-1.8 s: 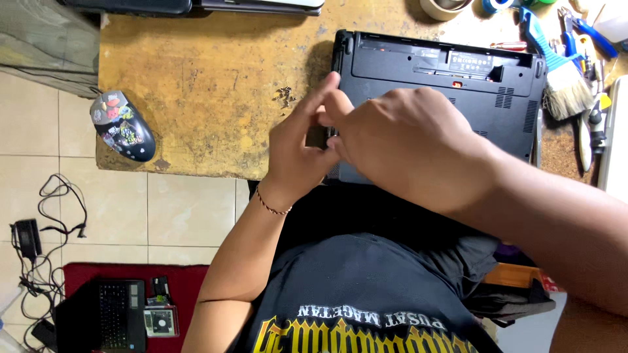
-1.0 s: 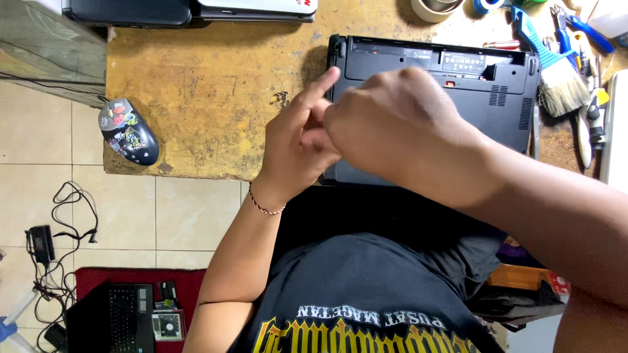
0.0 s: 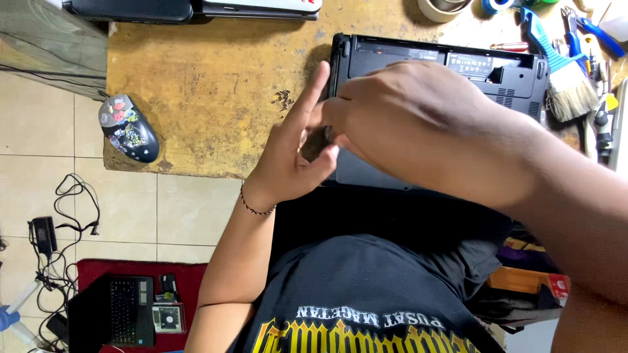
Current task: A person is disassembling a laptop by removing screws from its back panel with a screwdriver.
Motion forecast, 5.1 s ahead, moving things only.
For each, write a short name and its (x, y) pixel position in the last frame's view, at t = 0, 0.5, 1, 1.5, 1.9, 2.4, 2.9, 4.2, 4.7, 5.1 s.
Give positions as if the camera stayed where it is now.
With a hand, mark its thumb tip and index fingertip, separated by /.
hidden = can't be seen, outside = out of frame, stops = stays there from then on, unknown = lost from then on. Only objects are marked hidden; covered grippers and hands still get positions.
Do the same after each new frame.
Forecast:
screwdriver with red and black handle: hidden hidden hidden hidden (406, 116) (449, 135) (441, 155) (433, 146) (379, 133) (371, 129)
small screw: hidden hidden hidden hidden hidden hidden (379, 144) (359, 138) (336, 140) (337, 139)
left hand: (336, 140)/(319, 69) (348, 148)/(322, 78) (318, 143)/(314, 101) (273, 118)/(272, 107) (269, 110)/(268, 101) (283, 118)/(286, 125) (371, 147)/(369, 142) (345, 143)/(343, 121) (327, 151)/(334, 139) (326, 150)/(334, 141)
right hand: (371, 120)/(370, 138) (336, 141)/(353, 128) (347, 134)/(330, 124) (329, 145)/(361, 136) (425, 116)/(424, 115) (467, 138)/(478, 137) (445, 160)/(466, 155) (441, 151)/(468, 146) (388, 133)/(392, 128) (376, 129)/(382, 123)

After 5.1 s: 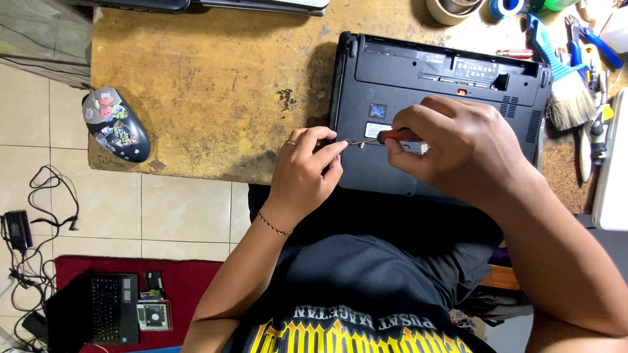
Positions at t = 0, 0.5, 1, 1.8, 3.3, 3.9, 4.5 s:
screwdriver with red and black handle: (387, 136) (367, 143) (365, 142) (366, 143) (373, 132) (373, 136) hidden
left hand: (334, 154)/(344, 145) (343, 152)/(349, 118) (372, 147)/(349, 71) (361, 148)/(365, 66) (387, 152)/(376, 68) (380, 144)/(373, 62) (363, 151)/(376, 138)
right hand: (392, 136)/(399, 130) (369, 149)/(382, 139) (387, 134)/(401, 135) (384, 139)/(393, 139) (381, 143)/(387, 116) (378, 129)/(409, 126) (356, 143)/(420, 143)

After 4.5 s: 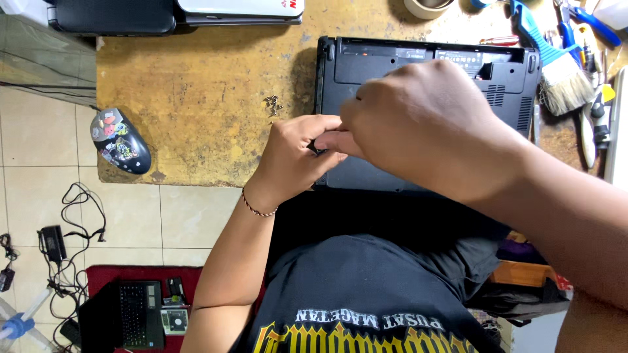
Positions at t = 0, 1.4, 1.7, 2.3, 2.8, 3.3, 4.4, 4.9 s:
screwdriver with red and black handle: hidden (429, 139) (429, 139) (430, 142) (455, 140) (483, 173) (483, 173) (479, 156)
left hand: (339, 151)/(349, 137) (271, 108)/(271, 115) (273, 107)/(276, 114) (283, 107)/(285, 106) (350, 115)/(354, 125) (403, 145)/(404, 145) (410, 151)/(411, 149) (400, 157)/(408, 153)
right hand: (325, 143)/(388, 138) (433, 146)/(445, 138) (436, 146)/(448, 139) (436, 148)/(447, 143) (465, 146)/(479, 142) (491, 179)/(516, 176) (488, 177)/(513, 176) (482, 157)/(500, 154)

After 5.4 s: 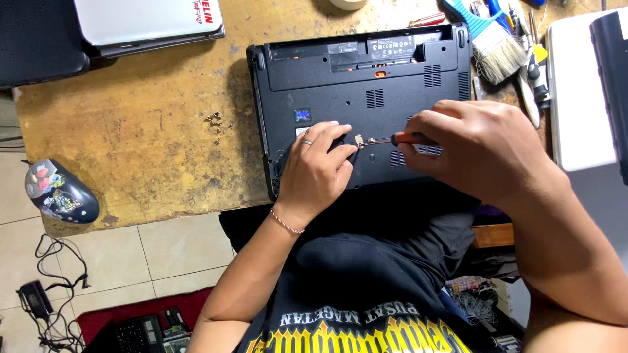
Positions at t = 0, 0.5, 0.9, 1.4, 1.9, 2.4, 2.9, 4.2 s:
screwdriver with red and black handle: (400, 138) (380, 148) (378, 141) stops
left hand: (344, 155)/(354, 149) (341, 160)/(356, 122) (391, 149)/(381, 79) (396, 151)/(381, 68) (420, 176)/(394, 75) (395, 147)/(390, 74) (398, 147)/(377, 46) (394, 143)/(371, 61)
right hand: (398, 141)/(417, 134) (378, 152)/(412, 146) (410, 140)/(409, 134) (379, 148)/(407, 136) (375, 143)/(431, 157) (373, 133)/(429, 125) (399, 148)/(384, 128) (393, 137)/(416, 129)

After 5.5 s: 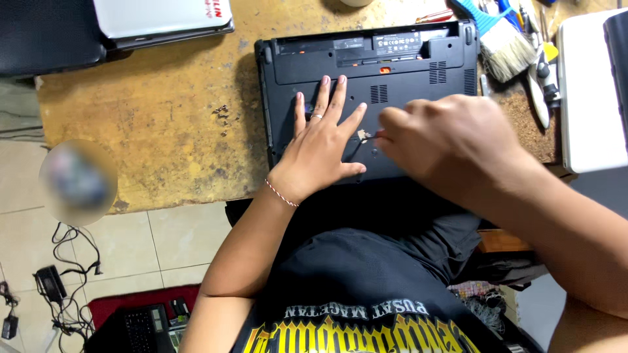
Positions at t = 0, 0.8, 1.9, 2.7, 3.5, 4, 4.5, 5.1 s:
screwdriver with red and black handle: (377, 136) (427, 100) (442, 89) (448, 163) (487, 132) (474, 128) (470, 126) (458, 132)
small screw: hidden hidden hidden (383, 147) (426, 132) (424, 132) (424, 131) hidden
left hand: (360, 175)/(363, 108) (283, 136)/(282, 121) (283, 118)/(283, 108) (380, 155)/(374, 148) (410, 157)/(416, 134) (410, 157)/(417, 133) (410, 158)/(418, 133) (433, 153)/(435, 106)
right hand: (385, 129)/(414, 147) (440, 99)/(436, 106) (459, 100)/(460, 96) (462, 164)/(482, 164) (500, 137)/(514, 129) (483, 135)/(500, 123) (480, 133)/(494, 120) (463, 129)/(495, 131)

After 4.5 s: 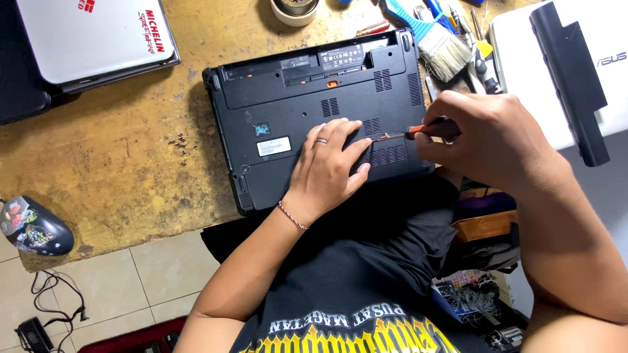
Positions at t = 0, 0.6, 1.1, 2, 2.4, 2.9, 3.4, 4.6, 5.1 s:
screwdriver with red and black handle: (413, 131) (398, 140) (397, 137) (396, 133) (399, 124) (397, 125) (389, 129) hidden (388, 135)
left hand: (365, 166)/(369, 142) (384, 160)/(378, 116) (419, 152)/(416, 75) (417, 133)/(413, 67) (409, 131)/(410, 66) (399, 134)/(417, 74) (424, 150)/(420, 82) (376, 194)/(373, 114) (365, 195)/(370, 113)
right hand: (422, 137)/(433, 123) (402, 136)/(430, 135) (395, 125)/(439, 136) (393, 108)/(448, 109) (398, 127)/(437, 94) (421, 122)/(414, 109) (393, 135)/(441, 126) (411, 131)/(414, 126) (395, 126)/(420, 145)

